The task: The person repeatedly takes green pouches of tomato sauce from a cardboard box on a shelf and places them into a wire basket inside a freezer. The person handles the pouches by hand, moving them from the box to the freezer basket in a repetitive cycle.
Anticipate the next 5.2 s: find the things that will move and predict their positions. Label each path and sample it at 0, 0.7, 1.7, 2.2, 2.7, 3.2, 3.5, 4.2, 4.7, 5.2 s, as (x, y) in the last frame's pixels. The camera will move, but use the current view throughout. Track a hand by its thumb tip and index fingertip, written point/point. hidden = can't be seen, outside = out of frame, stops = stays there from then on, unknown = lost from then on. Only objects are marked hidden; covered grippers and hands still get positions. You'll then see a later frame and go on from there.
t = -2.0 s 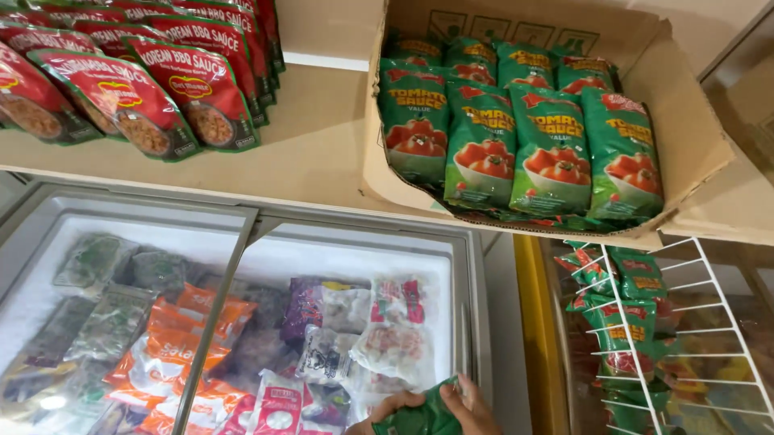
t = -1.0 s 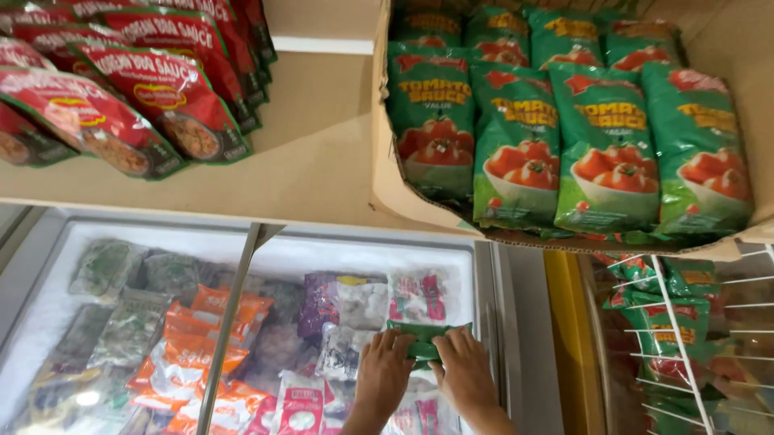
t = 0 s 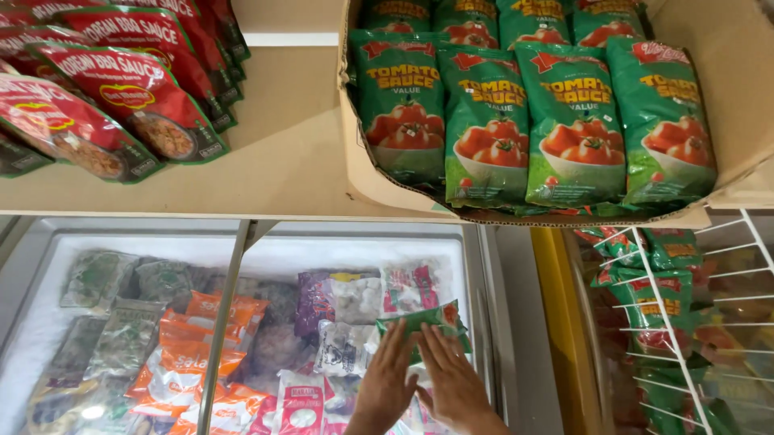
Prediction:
green tomato sauce pouch: (422, 330) (420, 331) (421, 337) (427, 334) (426, 329) (426, 330) (423, 329) (417, 329) (418, 329) (407, 342)
left hand: (411, 371)/(406, 338) (410, 381)/(400, 331) (382, 354)/(381, 338) (401, 357)/(404, 341) (397, 340)/(398, 338) (407, 327)/(397, 336) (406, 326)/(395, 334) (431, 364)/(433, 318) (431, 360)/(398, 316) (412, 374)/(363, 317)
right hand: (414, 389)/(421, 332) (433, 377)/(454, 322) (437, 401)/(438, 334) (441, 386)/(435, 358) (436, 368)/(429, 327) (437, 370)/(430, 341) (429, 363)/(429, 313) (436, 365)/(444, 319) (434, 357)/(434, 296) (433, 349)/(435, 331)

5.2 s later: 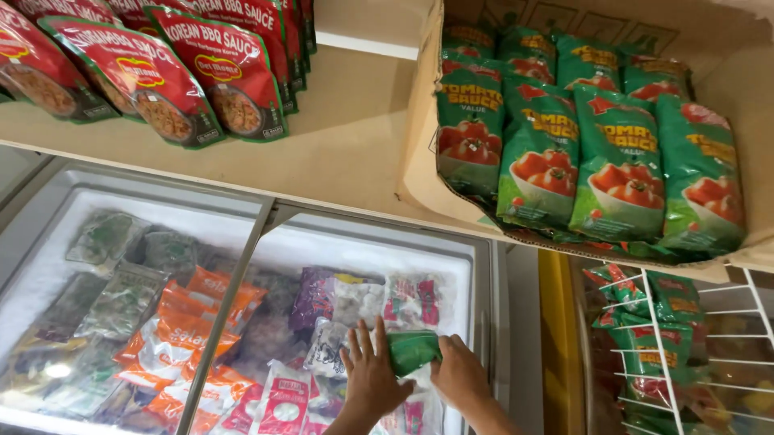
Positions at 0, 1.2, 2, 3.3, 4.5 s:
green tomato sauce pouch: (412, 350) (477, 375) (498, 380) (533, 191) (486, 41)
left hand: (413, 383)/(374, 318) (474, 352)/(472, 361) (516, 349)/(505, 349) (614, 51)/(596, 31) (467, 46)/(482, 29)
right hand: (437, 362)/(440, 345) (478, 380)/(465, 380) (503, 382)/(489, 363) (616, 129)/(556, 135) (464, 57)/(472, 7)

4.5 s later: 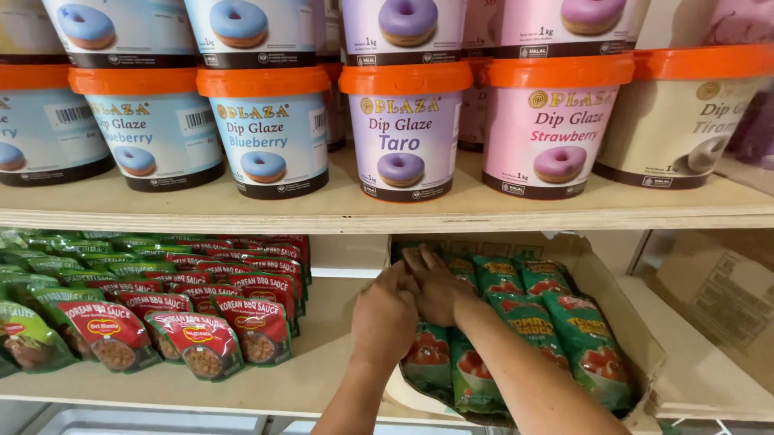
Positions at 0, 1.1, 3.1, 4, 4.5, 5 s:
left hand: (402, 290)/(410, 277) outside outside outside outside outside
right hand: (407, 284)/(407, 253) outside outside outside outside outside

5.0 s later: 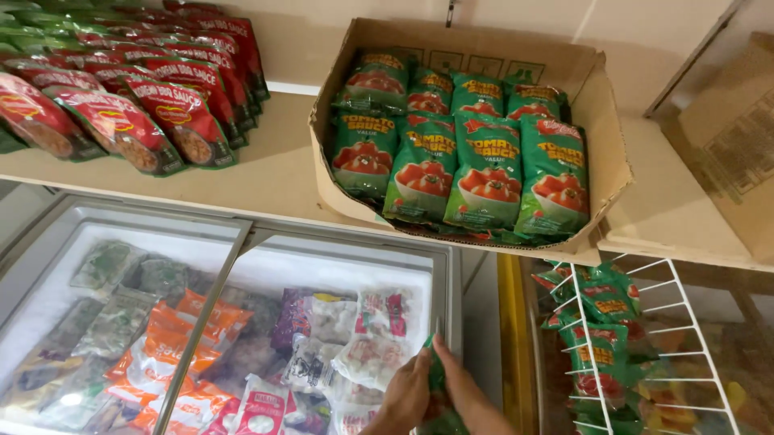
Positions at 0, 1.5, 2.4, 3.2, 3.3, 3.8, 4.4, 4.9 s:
green tomato sauce pouch: (438, 393) (454, 382) (396, 386) (377, 373) (380, 377) (386, 379) (387, 380) (387, 387)
left hand: (420, 352)/(427, 354) (447, 345)/(460, 345) (368, 354)/(364, 365) (372, 375)/(375, 372) (370, 373)/(374, 367) (358, 375)/(365, 363) (350, 372)/(351, 370) (350, 378)/(349, 374)
right hand: (429, 363)/(438, 354) (478, 340)/(457, 340) (416, 377)/(419, 377) (390, 384)/(398, 377) (393, 380)/(398, 376) (418, 392)/(416, 377) (389, 404)/(416, 378) (403, 415)/(422, 388)

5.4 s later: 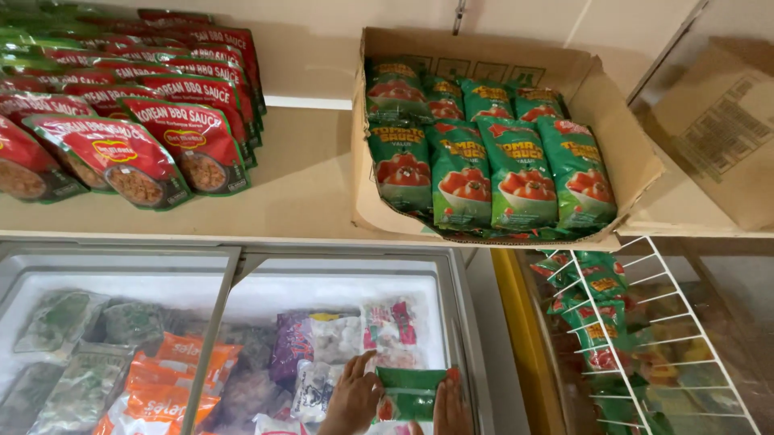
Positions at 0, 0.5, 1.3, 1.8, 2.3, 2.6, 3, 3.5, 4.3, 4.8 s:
green tomato sauce pouch: (412, 394) (420, 396) (412, 392) (408, 377) (493, 324) (502, 165) (460, 95) (449, 96) (447, 105) (447, 105)
white wire basket: (647, 338) (647, 338) (647, 338) (647, 338) (647, 338) (647, 338) (647, 338) (647, 338) (647, 338) (639, 319)
left hand: (381, 388)/(378, 386) (408, 410)/(405, 388) (385, 403)/(376, 407) (409, 369)/(410, 362) (512, 305)/(491, 294) (503, 110)/(483, 121) (457, 67)/(442, 52) (465, 110)/(439, 74) (611, 362)/(611, 358) (612, 344)/(592, 324)
right hand: (417, 413)/(451, 382) (425, 400)/(422, 382) (418, 395)/(408, 387) unknown

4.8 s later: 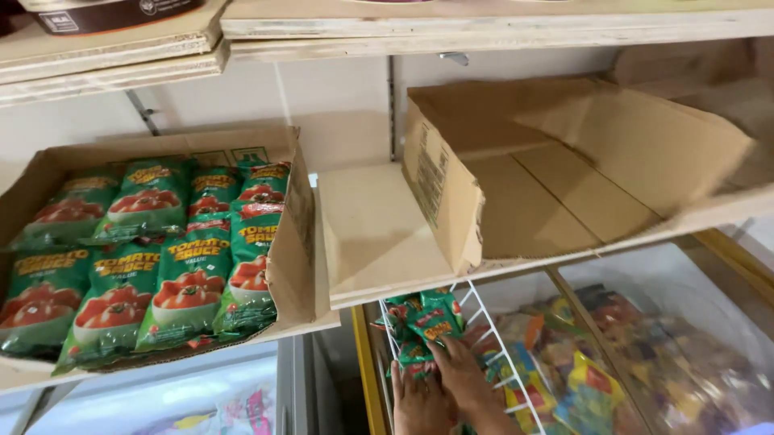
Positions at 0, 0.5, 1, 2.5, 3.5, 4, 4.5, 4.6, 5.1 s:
green tomato sauce pouch: hidden hidden hidden (451, 365) outside outside outside outside outside
green sauce pouch: (435, 314) (411, 319) (416, 330) (478, 345) (446, 319) stops
white wire basket: (457, 362) (447, 342) (446, 340) (463, 375) stops
left hand: (448, 393)/(431, 373) (431, 366)/(418, 343) (426, 363)/(418, 357) (426, 366)/(431, 343) outside/(347, 396) outside outside outside outside
right hand: (439, 367)/(433, 338) (407, 312)/(416, 287) (411, 312)/(411, 282) (476, 360)/(479, 348) (395, 432)/(387, 402) outside outside outside outside

